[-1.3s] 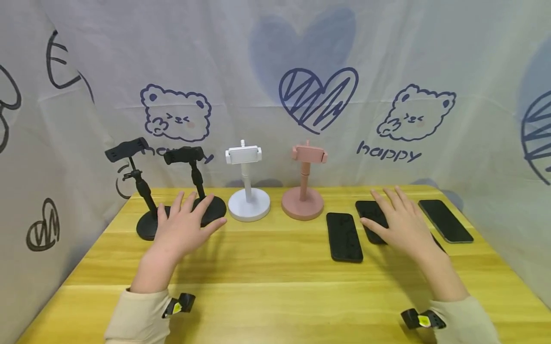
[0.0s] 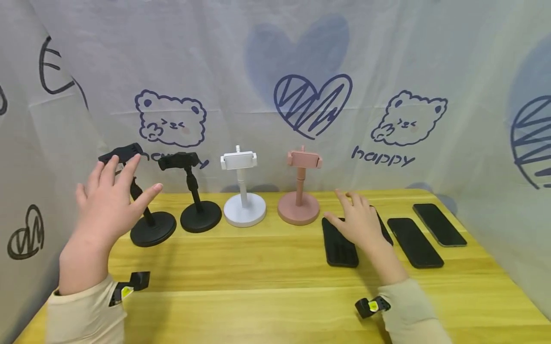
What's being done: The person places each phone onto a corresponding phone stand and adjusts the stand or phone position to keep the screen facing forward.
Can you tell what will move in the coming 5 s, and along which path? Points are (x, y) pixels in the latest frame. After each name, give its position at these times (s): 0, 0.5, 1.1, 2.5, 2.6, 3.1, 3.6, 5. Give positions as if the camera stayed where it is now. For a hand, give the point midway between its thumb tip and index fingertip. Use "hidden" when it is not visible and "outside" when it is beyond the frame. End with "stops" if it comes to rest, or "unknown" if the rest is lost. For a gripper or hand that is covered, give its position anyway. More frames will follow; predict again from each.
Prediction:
black smartphone: (338, 244) (338, 244) (338, 244) (334, 246) (333, 246) (334, 245) (332, 246) (324, 236)
left hand: (155, 169) (136, 157) (125, 152) (117, 158) stops
right hand: (326, 200) (320, 205) (318, 215) (323, 219) (322, 219) (324, 219) (322, 219) (312, 209)

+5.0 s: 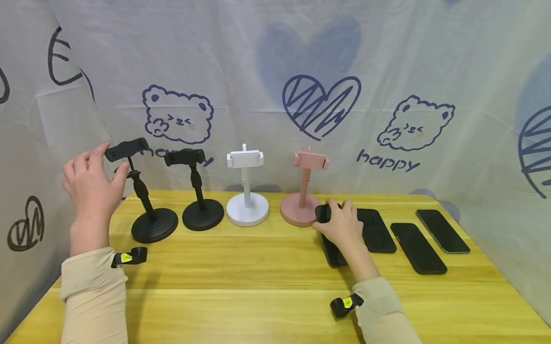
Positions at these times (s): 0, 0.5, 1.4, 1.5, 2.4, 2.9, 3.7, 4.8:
black smartphone: (331, 239) (327, 236) (321, 230) (320, 229) (311, 228) (305, 229) (296, 228) (284, 230)
right hand: (316, 210) (312, 208) (304, 205) (303, 205) (294, 205) (290, 206) (281, 209) (269, 214)

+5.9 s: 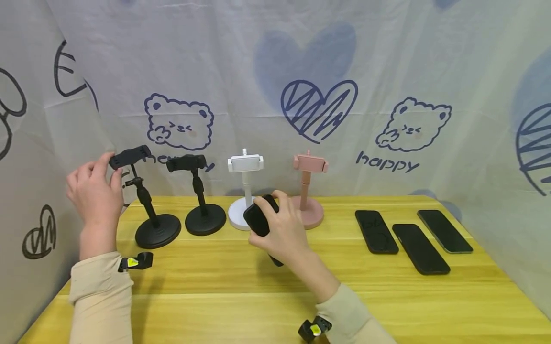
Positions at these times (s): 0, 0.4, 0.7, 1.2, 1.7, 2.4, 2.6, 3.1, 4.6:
black smartphone: (268, 228) (259, 227) (256, 226) (249, 223) (242, 219) (231, 215) (229, 214) (222, 210) (211, 206)
right hand: (253, 214) (245, 214) (241, 212) (235, 209) (229, 207) (218, 204) (216, 203) (210, 200) (201, 194)

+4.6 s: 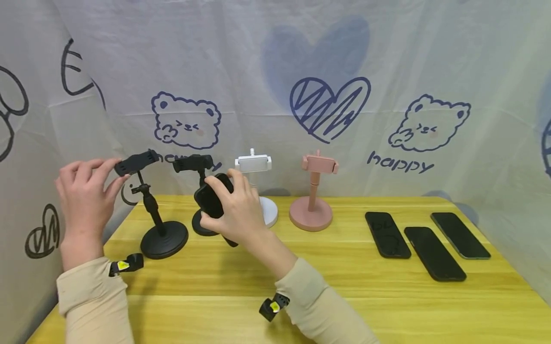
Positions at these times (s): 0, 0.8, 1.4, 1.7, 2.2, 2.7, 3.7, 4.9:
black smartphone: (218, 207) (208, 211) (204, 209) (196, 209) (191, 204) (186, 201) (178, 187) (155, 180)
right hand: (208, 195) (198, 198) (195, 195) (188, 196) (182, 192) (178, 189) (168, 177) (145, 166)

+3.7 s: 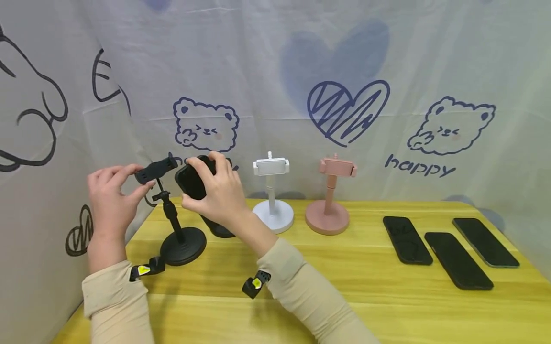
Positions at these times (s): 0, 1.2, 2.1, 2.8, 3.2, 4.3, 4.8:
black smartphone: (199, 188) (177, 181) (159, 173) (158, 175) (155, 178) (157, 178) (160, 178)
right hand: (190, 179) (168, 167) (148, 152) (144, 154) stops

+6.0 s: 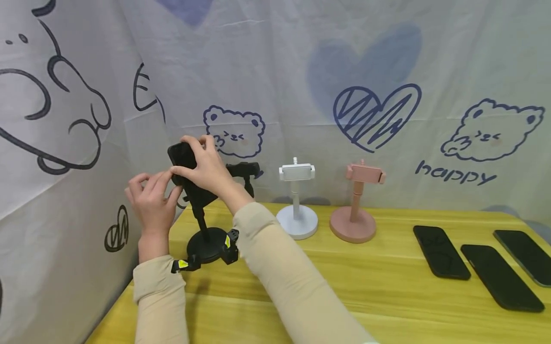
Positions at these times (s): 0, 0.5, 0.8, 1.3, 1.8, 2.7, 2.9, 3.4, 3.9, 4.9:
right hand: (181, 154) (180, 155) (182, 154) (181, 154) (182, 152) (205, 194) (212, 203) (229, 207) (246, 214) (303, 227)

